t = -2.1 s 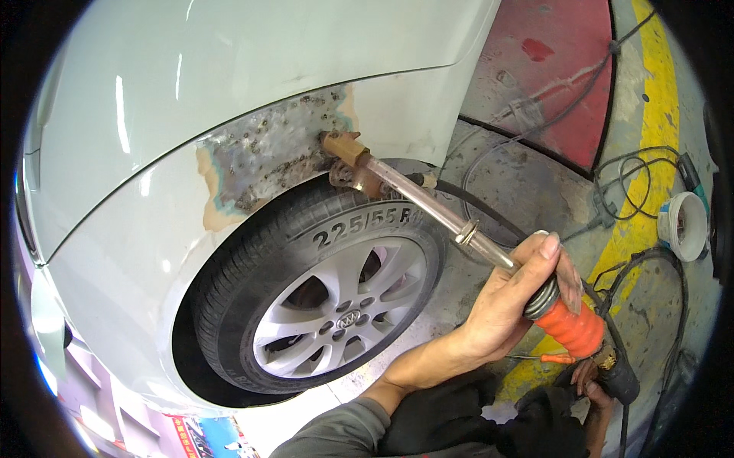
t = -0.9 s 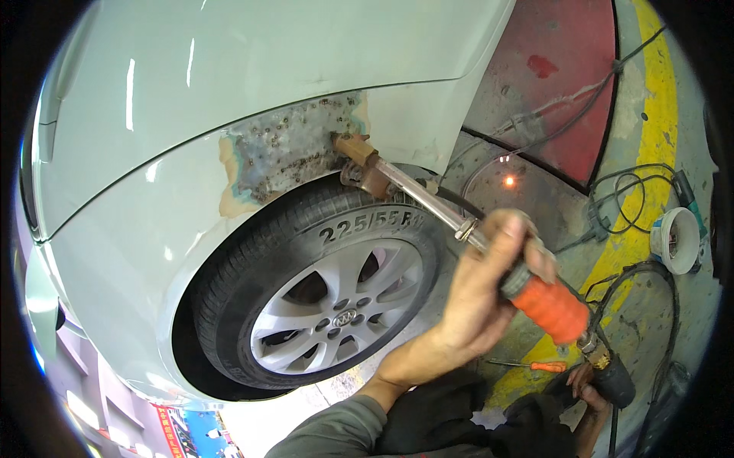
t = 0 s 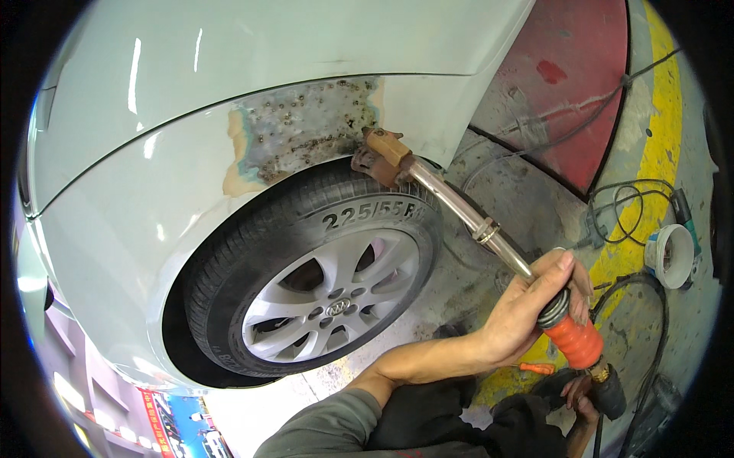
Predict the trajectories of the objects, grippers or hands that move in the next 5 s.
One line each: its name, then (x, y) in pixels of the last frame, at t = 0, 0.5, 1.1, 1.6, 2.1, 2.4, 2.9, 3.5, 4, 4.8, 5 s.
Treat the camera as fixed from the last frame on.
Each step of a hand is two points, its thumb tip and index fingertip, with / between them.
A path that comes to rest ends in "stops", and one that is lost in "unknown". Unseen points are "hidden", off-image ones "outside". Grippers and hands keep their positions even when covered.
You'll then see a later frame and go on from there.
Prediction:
slide hammer dent puller with orange grip: (501, 247) (493, 235) (491, 234) (496, 237) (513, 245) (497, 234) (494, 225) (491, 228) (502, 250) (500, 232) (501, 228)
left hand: (564, 252)/(580, 288) (550, 235)/(570, 276) (548, 234)/(568, 272) (427, 166)/(476, 159) (577, 281)/(587, 299) (554, 244)/(571, 271) (548, 232)/(567, 257) (540, 227)/(559, 258) (567, 291)/(571, 301) (553, 240)/(565, 284) (552, 235)/(565, 275)
right hand: (582, 392)/(577, 377) (580, 389)/(574, 382) (582, 387)/(575, 392) (583, 390)/(578, 392) (586, 403)/(580, 403) (583, 393)/(575, 394) (581, 388)/(575, 384) (579, 386)/(573, 383) (581, 398)/(577, 377) (576, 395)/(570, 394) (570, 389)/(565, 388)

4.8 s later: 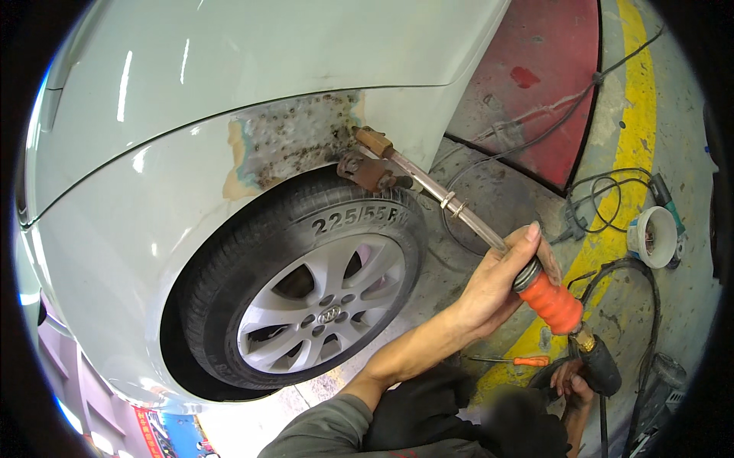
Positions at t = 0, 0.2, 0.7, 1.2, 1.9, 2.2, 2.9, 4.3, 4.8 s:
slide hammer dent puller with orange grip: (479, 228) (480, 224) (480, 227) (482, 229) (484, 233) (489, 239) (489, 219) (461, 241) (463, 238)
left hand: (528, 225)/(545, 265) (526, 221)/(544, 257) (523, 224)/(539, 252) (525, 223)/(539, 251) (541, 250)/(544, 251) (481, 186)/(493, 218) (522, 240)/(542, 229) (491, 278)/(525, 333) (494, 269)/(526, 317)
right hand: (574, 378)/(568, 378) (567, 373)/(561, 374) (571, 374)/(565, 374) (575, 376)/(570, 375) (569, 379)/(567, 378) (568, 379)/(565, 381) (610, 361)/(588, 372) (555, 379)/(555, 376) (556, 383)/(555, 381)

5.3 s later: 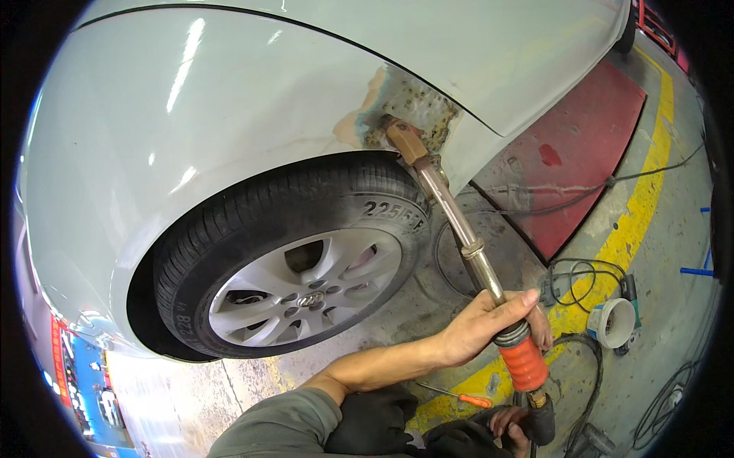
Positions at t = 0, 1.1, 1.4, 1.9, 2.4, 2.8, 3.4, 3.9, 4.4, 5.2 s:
slide hammer dent puller with orange grip: (481, 266) (487, 283) (480, 275) (478, 272) (477, 272) (476, 273) (478, 272) (474, 269) (465, 278) (481, 287)
left hand: (528, 285)/(532, 340) (551, 317)/(548, 363) (536, 298)/(540, 347) (530, 285)/(529, 342) (528, 287)/(529, 341) (458, 216)/(518, 216) (473, 235)/(519, 245) (524, 290)/(536, 318) (527, 308)/(517, 368) (537, 319)/(530, 365)

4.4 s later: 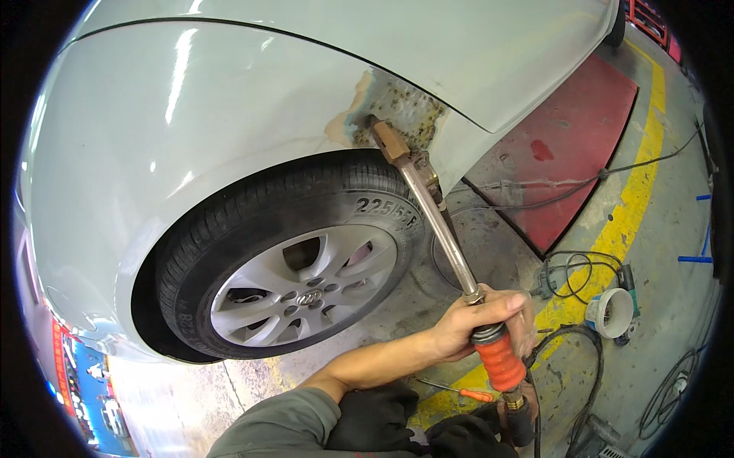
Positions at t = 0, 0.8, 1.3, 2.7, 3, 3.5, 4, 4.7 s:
slide hammer dent puller with orange grip: (461, 269) (478, 279) (475, 272) (472, 274) (472, 287) (477, 274) stops
left hand: (517, 292)/(511, 353) (530, 304)/(526, 352) (527, 277)/(525, 335) (529, 315)/(534, 288) (535, 324)/(537, 329) (529, 294)/(529, 309) (528, 291)/(529, 305) (527, 286)/(527, 301)
right hand: (513, 404)/(502, 401) (513, 412)/(514, 400) (512, 413)/(514, 407) stops

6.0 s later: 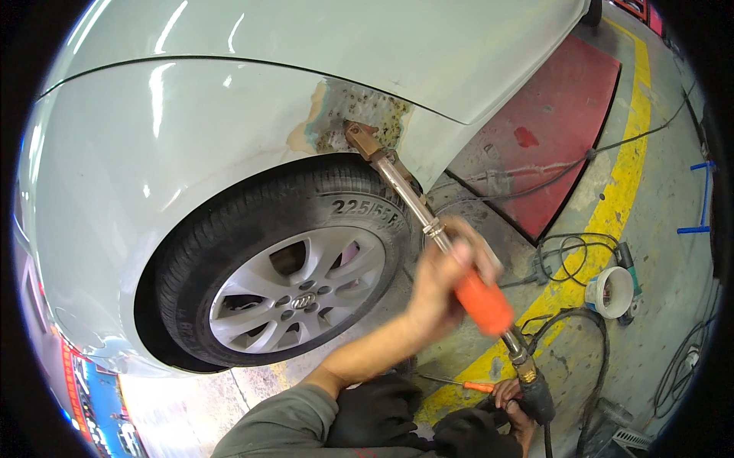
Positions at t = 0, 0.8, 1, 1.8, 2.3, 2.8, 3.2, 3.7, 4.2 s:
slide hammer dent puller with orange grip: (450, 254) (466, 279) (425, 335) (414, 374) (450, 363) (599, 265) (558, 284) (548, 270) (553, 259)
left hand: (480, 262)/(482, 252) (508, 302)/(515, 320) (466, 351)/(474, 380) (404, 358)/(422, 365) (464, 358)/(481, 369) (660, 382)/(597, 451) (568, 331)/(515, 413) (556, 288)/(518, 374) (568, 252)/(546, 339)
right hand: (515, 402)/(514, 397) (520, 407)/(517, 404) (521, 410)/(517, 408) (512, 408)/(510, 408) (534, 426)/(532, 426) outside/(618, 451) outside/(611, 451) outside (602, 457)/outside

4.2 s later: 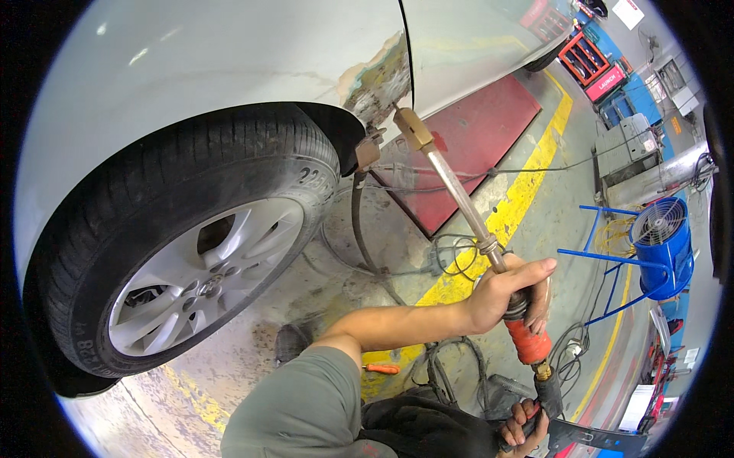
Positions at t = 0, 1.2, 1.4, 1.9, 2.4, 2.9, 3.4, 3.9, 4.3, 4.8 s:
slide hammer dent puller with orange grip: (497, 259) (482, 255) (481, 252) (481, 254) (476, 250) (489, 263) (483, 254) stops
left hand: (546, 258)/(525, 319) (530, 251)/(513, 307) (529, 251)/(512, 309) (529, 250)/(513, 306) (472, 209)/(520, 225) (536, 281)/(530, 285) (526, 256)/(526, 280) stops

